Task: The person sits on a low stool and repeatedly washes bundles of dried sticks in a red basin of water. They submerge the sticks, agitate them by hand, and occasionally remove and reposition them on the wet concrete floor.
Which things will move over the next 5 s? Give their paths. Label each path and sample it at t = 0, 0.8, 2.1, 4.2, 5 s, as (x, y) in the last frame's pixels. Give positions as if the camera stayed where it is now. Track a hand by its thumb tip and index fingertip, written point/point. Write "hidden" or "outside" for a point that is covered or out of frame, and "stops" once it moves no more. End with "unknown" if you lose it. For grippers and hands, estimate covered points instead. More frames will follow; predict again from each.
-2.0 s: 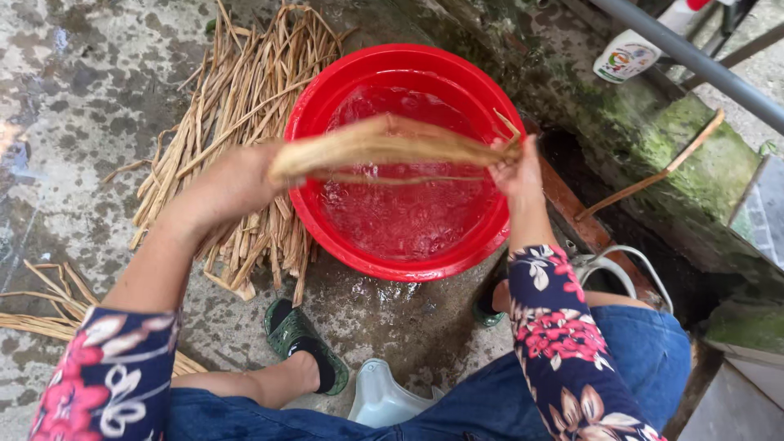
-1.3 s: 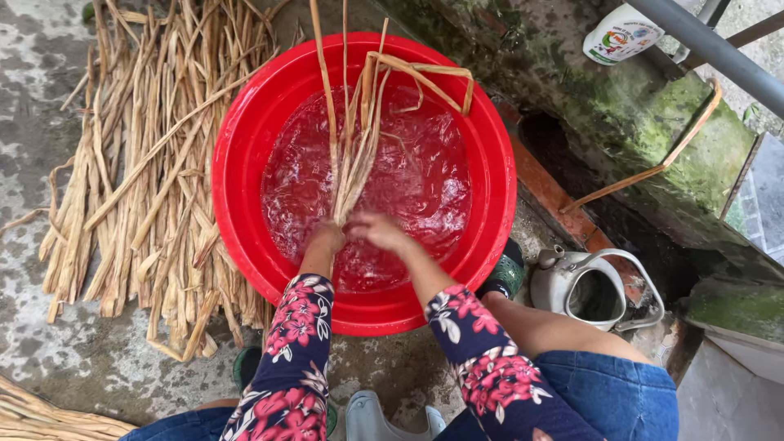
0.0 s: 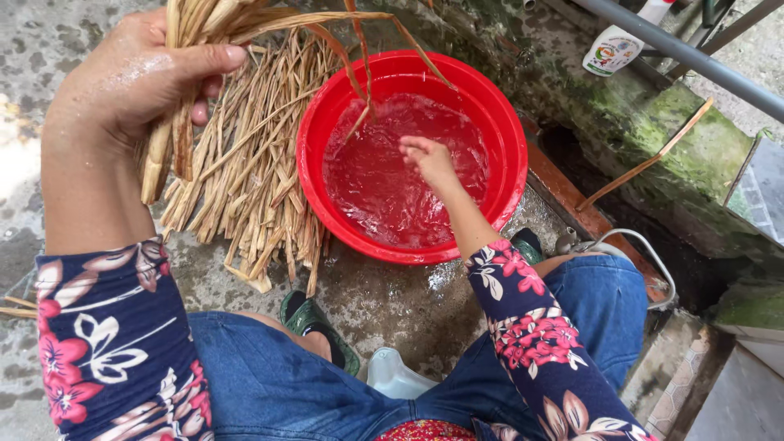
bundle of dried stalks: (202, 31) (178, 38) (356, 74) (191, 116) (121, 289)
left hand: (241, 60)/(234, 56) (199, 80)/(204, 76) (378, 102)/(385, 93) (207, 53)/(209, 46) unknown
right hand: (410, 151)/(403, 140) (491, 107)/(485, 109) (516, 62)/(496, 53) (542, 82)/(538, 78) (517, 130)/(513, 122)

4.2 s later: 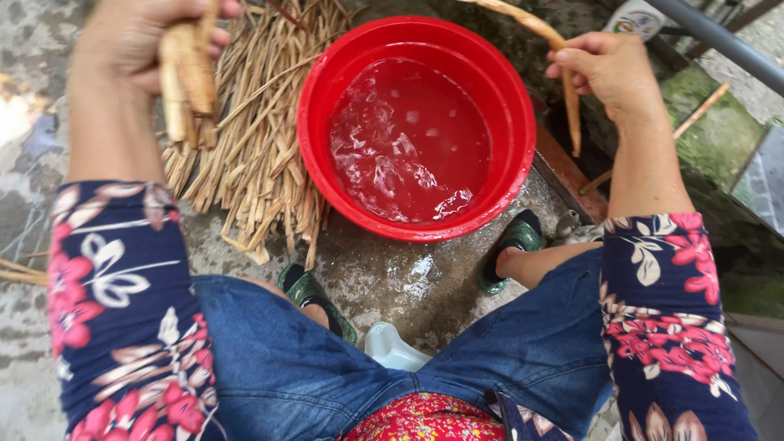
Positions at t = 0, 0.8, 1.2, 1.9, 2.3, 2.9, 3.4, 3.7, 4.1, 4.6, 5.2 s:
bundle of dried stalks: (190, 67) (120, 253) (100, 304) (102, 290) stops
bundle of dried stalks: hidden hidden hidden hidden hidden (207, 128) (225, 129) (191, 96) (106, 69) (327, 35) (413, 27)
right hand: (562, 52)/(558, 48) (528, 105)/(525, 97) (541, 152)/(535, 142) (529, 135)/(516, 118) (521, 148)/(512, 132) (523, 161)/(519, 147) (515, 161)/(512, 142) (512, 154)/(508, 139) (486, 151)/(477, 131) (445, 136)/(435, 117) (445, 121)/(448, 117)

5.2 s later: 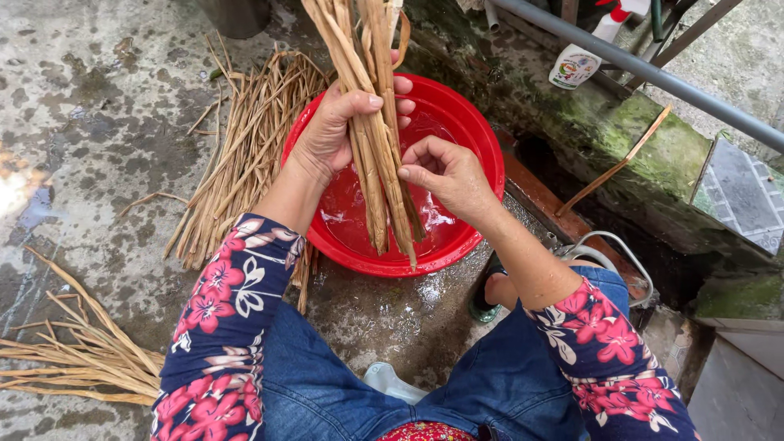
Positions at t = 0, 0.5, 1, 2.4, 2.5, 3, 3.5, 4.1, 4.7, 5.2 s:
bundle of dried stalks: (365, 98) (344, 105) (321, 103) (310, 86) (319, 96) (367, 105) (372, 120) (414, 181) (381, 163) (406, 202)
left hand: (375, 101)/(392, 53) (345, 80)/(355, 32) (290, 49)/(299, 30) (311, 59)/(287, 26) (330, 72)/(304, 40) (386, 97)/(372, 77) (364, 136)/(339, 122) (394, 209)/(384, 224) (356, 207)/(351, 210) (393, 243)/(392, 239)
right hand: (403, 169)/(406, 165) (412, 177)/(410, 182) (424, 187)/(421, 192) (435, 121)/(425, 115) (406, 142)/(418, 116) (371, 189)/(378, 159) (393, 198)/(403, 187) (371, 227)/(374, 232) (412, 196)/(421, 206) (393, 205)/(394, 207)

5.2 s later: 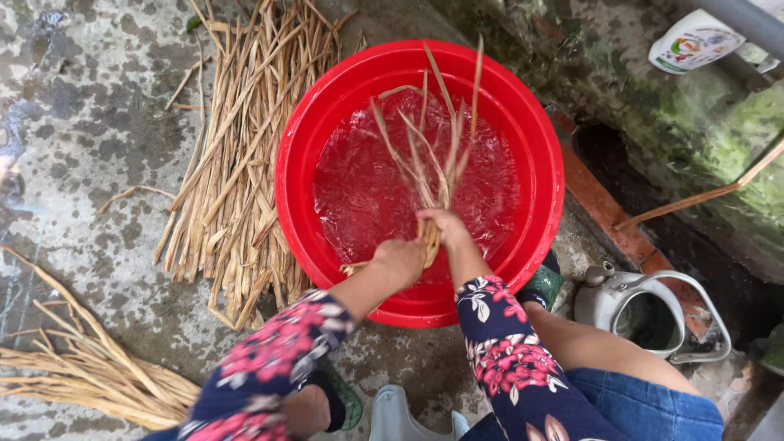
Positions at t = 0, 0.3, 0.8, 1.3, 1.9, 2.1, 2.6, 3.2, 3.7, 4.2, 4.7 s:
bundle of dried stalks: (431, 202) (400, 235) (378, 185) (398, 243) (379, 184) (393, 226) (147, 68) (391, 125) (393, 143) (413, 134) (422, 143)
left hand: (414, 258)/(411, 249) (330, 256)/(342, 236) (336, 234)/(329, 220) (342, 269)/(353, 250) (337, 247)/(332, 237) (350, 276)/(354, 263) (196, 123)/(192, 100) (395, 195)/(375, 186) (396, 191)/(403, 202) (401, 185)/(420, 192) (415, 194)/(427, 198)
right hand: (415, 202)/(416, 203) (474, 181)/(472, 185) (409, 184)/(404, 193) (434, 190)/(431, 195) (367, 194)/(372, 195) (384, 200)/(383, 203) (446, 136)/(423, 139) (450, 192)/(452, 199) (420, 192)/(414, 203) (408, 191)/(420, 189) (429, 189)/(416, 202)

